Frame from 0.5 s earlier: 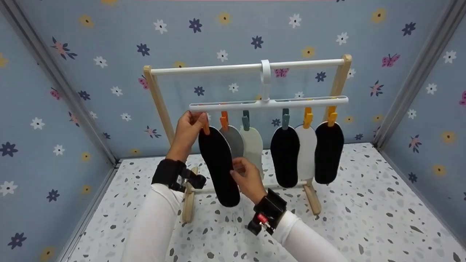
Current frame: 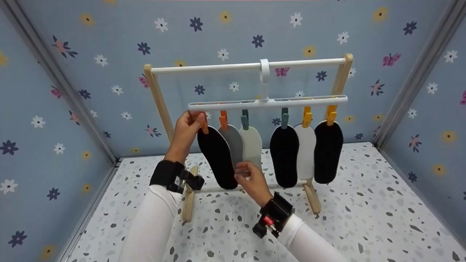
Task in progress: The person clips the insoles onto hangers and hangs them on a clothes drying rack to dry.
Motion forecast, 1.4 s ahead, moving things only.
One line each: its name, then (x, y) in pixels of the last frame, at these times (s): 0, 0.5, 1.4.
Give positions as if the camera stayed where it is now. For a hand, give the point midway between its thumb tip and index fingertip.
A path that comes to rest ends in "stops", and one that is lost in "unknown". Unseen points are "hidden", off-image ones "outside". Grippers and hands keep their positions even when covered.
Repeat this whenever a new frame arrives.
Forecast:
black insole: (218, 157) (211, 154) (209, 146)
left hand: (198, 111) (193, 110) (187, 119)
right hand: (231, 168) (247, 182) (265, 195)

